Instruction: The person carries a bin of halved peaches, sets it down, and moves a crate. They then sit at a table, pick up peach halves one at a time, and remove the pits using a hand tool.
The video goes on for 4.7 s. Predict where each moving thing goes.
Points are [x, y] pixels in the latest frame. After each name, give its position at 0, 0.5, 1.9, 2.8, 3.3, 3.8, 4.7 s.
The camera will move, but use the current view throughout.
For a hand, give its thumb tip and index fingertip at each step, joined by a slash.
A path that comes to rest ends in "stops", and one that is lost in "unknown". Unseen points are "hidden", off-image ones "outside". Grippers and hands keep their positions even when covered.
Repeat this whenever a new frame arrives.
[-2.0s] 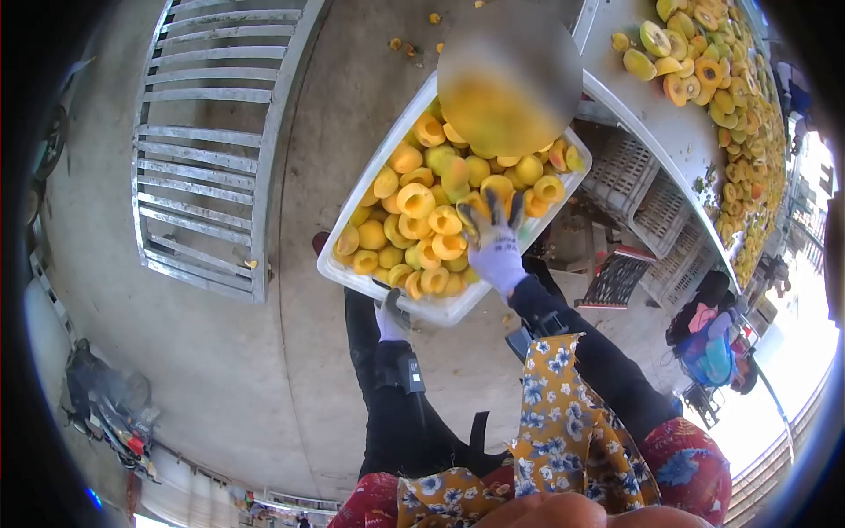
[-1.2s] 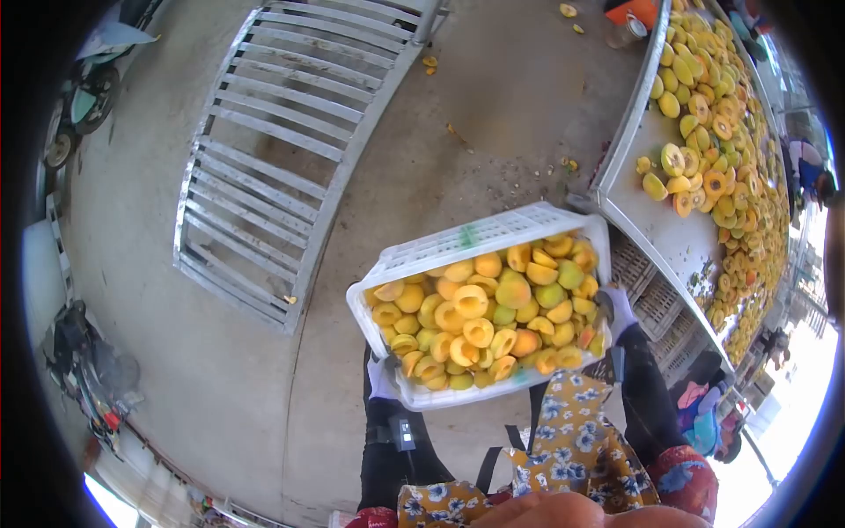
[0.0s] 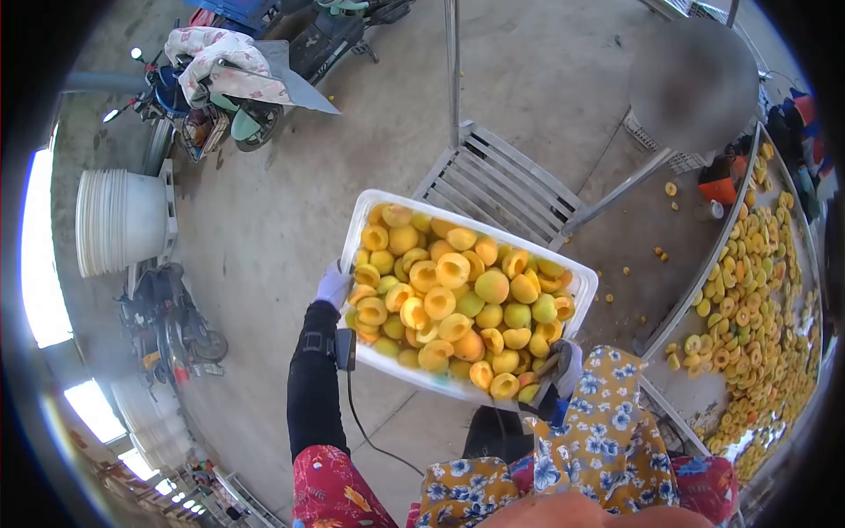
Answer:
white plastic bin of peach halves: [462, 298] [485, 191] [481, 170] [467, 177] [472, 178] [479, 188] [498, 175]
wooden-handled pitting tool: [548, 367] [542, 278] [564, 238] [556, 251] [561, 251] hidden hidden
left hand: [351, 274]/[345, 265] [412, 161]/[400, 153] [510, 207]/[504, 179] [492, 174]/[489, 151] [430, 173]/[416, 163] [450, 198]/[432, 186] [546, 258]/[521, 233]
right hand: [553, 339]/[545, 344] [548, 264]/[547, 260] [552, 239]/[556, 234] [555, 244]/[557, 243] [556, 249]/[561, 242] [512, 184]/[502, 167] [528, 226]/[525, 203]

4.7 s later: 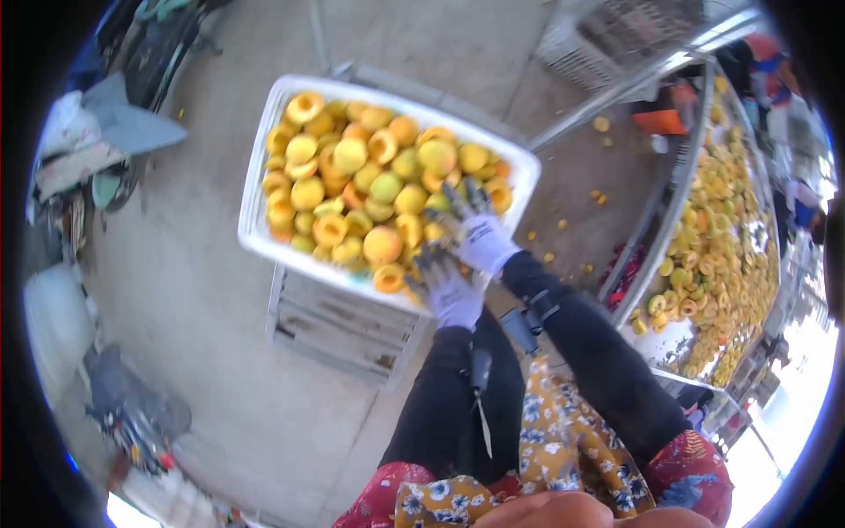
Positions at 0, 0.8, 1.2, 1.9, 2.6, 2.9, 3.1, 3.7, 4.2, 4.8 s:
white plastic bin of peach halves: [383, 189] [376, 197] [411, 195] stops
dirty beige plastic crate: [627, 33] [627, 33] outside outside [712, 35] [734, 123] [715, 166] [691, 325] [566, 485] [558, 405]
wooden-handled pitting tool: hidden [655, 356] hidden hidden [586, 468] [525, 503] [507, 503] [585, 493] [599, 493] [599, 481]
left hand: [476, 271]/[435, 247] [606, 248]/[596, 198] [676, 18]/[666, 25] outside unknown
right hand: [443, 241]/[431, 209] [648, 366]/[654, 348] [640, 386]/[639, 380] [715, 345]/[701, 348] [592, 461]/[589, 456] [531, 498]/[527, 495] [512, 499]/[509, 498] [586, 489]/[585, 488] [597, 493]/[597, 491] [596, 482]/[595, 477]

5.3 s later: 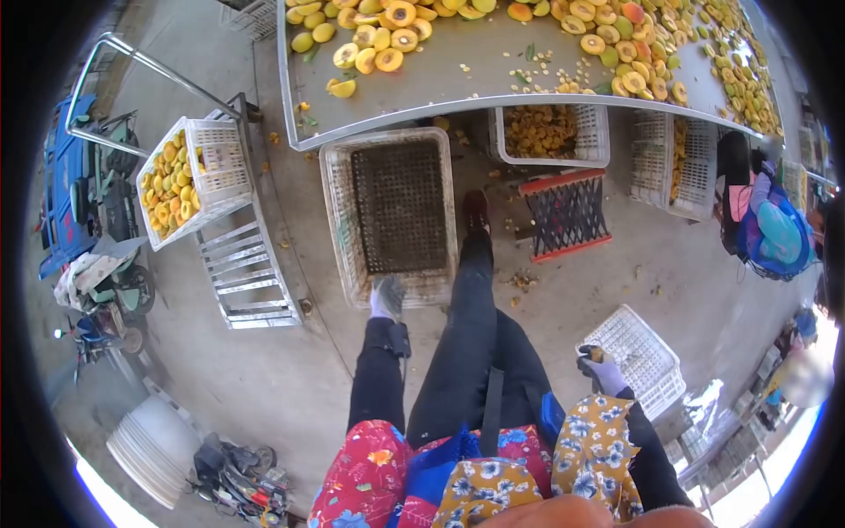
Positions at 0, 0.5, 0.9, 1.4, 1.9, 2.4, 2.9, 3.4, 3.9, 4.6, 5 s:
dirty beige plastic crate: [391, 215] [398, 209] [398, 209] [398, 209] [397, 210] [395, 196] [373, 217] [385, 203] [433, 189] stops
wooden-handled pitting tool: [591, 354] [606, 261] [607, 180] [597, 91] [600, 86] [599, 88] outside outside [603, 109] [635, 140] [613, 129]
peach half: hidden hidden hidden hidden hidden hidden hidden hidden [552, 148] [595, 124] hidden
peach half: hidden hidden hidden [497, 4] [497, 4] [497, 4] [497, 4] [497, 4] [497, 4] [497, 4] [503, 79]
left hand: [384, 279]/[384, 277] [472, 323]/[478, 313] [568, 282]/[573, 284] [583, 160]/[580, 153] [420, 164]/[405, 150] [439, 151]/[423, 138] [432, 141]/[422, 141] [445, 171]/[437, 169] [534, 145]/[533, 130] [582, 118]/[573, 108] [514, 83]/[488, 71]
right hand: [582, 360]/[581, 351] [650, 386]/[646, 386] [693, 332]/[691, 335] [601, 93]/[594, 79] [598, 89]/[598, 76] [597, 92]/[597, 79] outside outside [598, 124]/[600, 103] [637, 152]/[642, 138] [620, 141]/[620, 124]

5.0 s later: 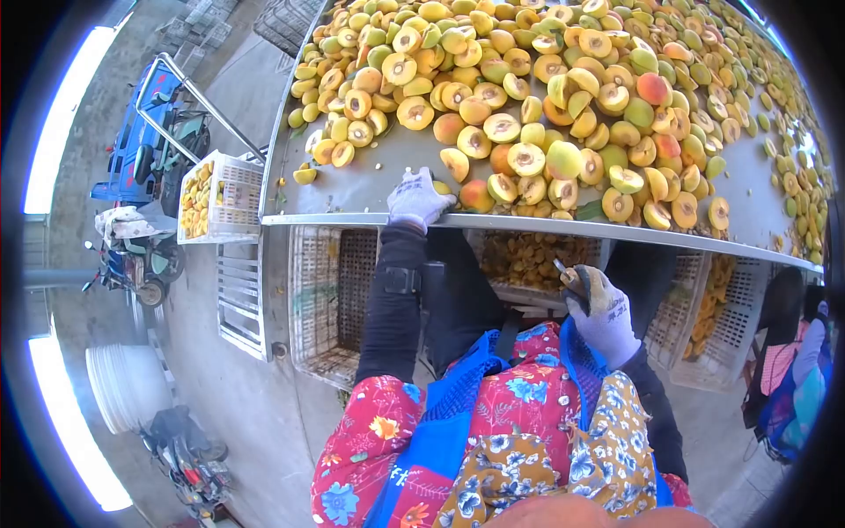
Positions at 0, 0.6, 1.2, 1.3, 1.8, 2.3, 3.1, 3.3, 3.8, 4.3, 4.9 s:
wooden-handled pitting tool: [568, 276] [556, 271] [590, 253] [565, 274] [559, 282] [564, 279] [569, 288] [564, 283] [566, 279] [562, 258] [549, 268]
peach half: [437, 190] [530, 252] [543, 254] [545, 260] [552, 270] [553, 259] [567, 268] [557, 262] [367, 255] [375, 264] [375, 264]
red-blushed peach half: [475, 195] [475, 195] [475, 195] [475, 195] [475, 195] [475, 195] [475, 195] [475, 195] [475, 195] [494, 215] [537, 255]
left hand: [449, 197]/[425, 179] [503, 224]/[536, 227] [526, 231]/[542, 229] [525, 237]/[544, 237] [540, 249]/[546, 249] [551, 249]/[554, 242] [561, 255]/[574, 250] [541, 238]/[560, 238] [442, 218]/[413, 193] [484, 200]/[499, 191] [529, 233]/[542, 237]
right hand: [576, 296]/[580, 270] [556, 292]/[569, 263] [574, 273]/[596, 250] [561, 293]/[576, 275] [555, 295]/[566, 291] [570, 268]/[563, 299] [579, 277]/[573, 301] [580, 271]/[565, 297] [575, 275]/[561, 299] [565, 279]/[568, 270] [543, 289]/[555, 280]

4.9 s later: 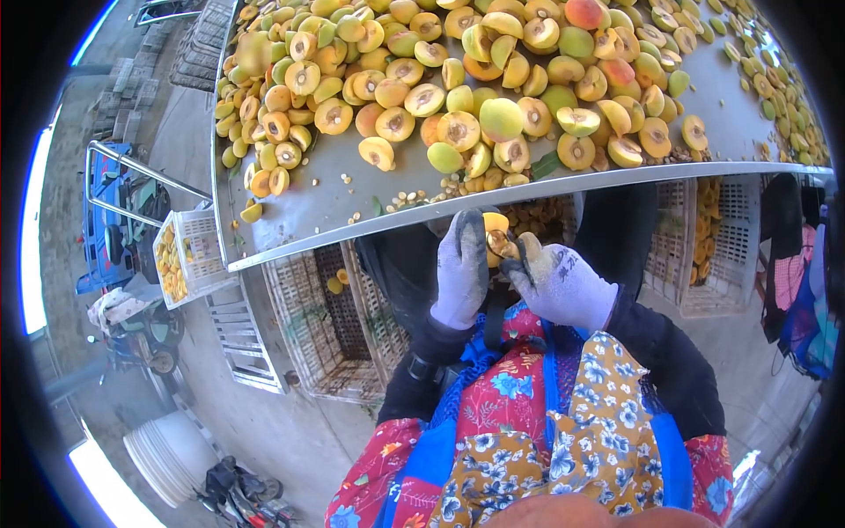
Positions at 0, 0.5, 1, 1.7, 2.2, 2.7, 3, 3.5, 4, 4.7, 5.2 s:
wooden-handled pitting tool: [510, 248] [520, 255] [533, 247] [517, 247] [518, 259] [523, 264] [517, 263] [522, 265] [548, 243] [487, 230] [505, 252]
greenish peach half: [445, 157] [445, 157] [445, 157] [496, 239] [504, 249] [516, 243] [513, 239] [521, 241] [350, 260] hidden hidden
orange peach half: hidden hidden hidden hidden hidden hidden hidden hidden hidden [454, 215] [492, 236]
left hand: [473, 219]/[492, 216] [487, 222]/[507, 205] [367, 233]/[320, 222] [458, 212]/[503, 212] [486, 221]/[506, 225] [496, 233]/[515, 216] [498, 231]/[514, 216] [495, 226]/[528, 221] [356, 258]/[329, 251] [424, 195]/[452, 188] [468, 216]/[482, 214]
right hand: [508, 275]/[520, 258] [529, 238]/[522, 268] [539, 245]/[530, 256] [517, 273]/[535, 250] [512, 279]/[526, 270] [535, 250]/[530, 283] [528, 251]/[516, 281] [532, 251]/[526, 283] [558, 232]/[543, 259] [488, 253]/[503, 233] [495, 272]/[509, 259]

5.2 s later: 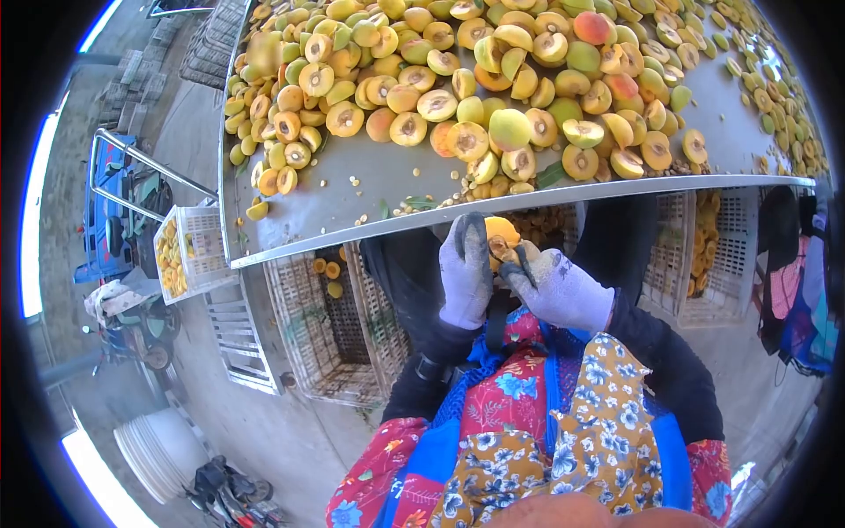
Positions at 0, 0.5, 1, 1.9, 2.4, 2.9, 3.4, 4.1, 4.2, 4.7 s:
wooden-handled pitting tool: [511, 256] [517, 258] [532, 267] [544, 243] [506, 249] [517, 262] [512, 269] [510, 266] [509, 264] [507, 274]
orange peach half: [499, 240] [520, 235] [509, 237] hidden hidden hidden hidden hidden hidden hidden
peach half: [408, 128] [408, 128] [408, 128] [408, 131] [481, 237] [496, 254] [483, 256] [471, 265] [475, 265] [478, 270]
left hand: [476, 220]/[489, 219] [496, 222]/[511, 219] [478, 213]/[514, 221] [410, 128]/[400, 124] [454, 217]/[484, 215] [483, 236]/[486, 229] [481, 245]/[480, 246] [472, 248]/[476, 252] [470, 250]/[478, 253] [455, 248]/[484, 247]
right hand: [501, 275]/[514, 263] [530, 253]/[522, 287] [545, 252]/[534, 286] [553, 263]/[553, 237] [507, 275]/[523, 249] [524, 284]/[527, 260] [516, 288]/[511, 265] [520, 286]/[514, 259] [522, 284]/[516, 258] [512, 294]/[523, 277]

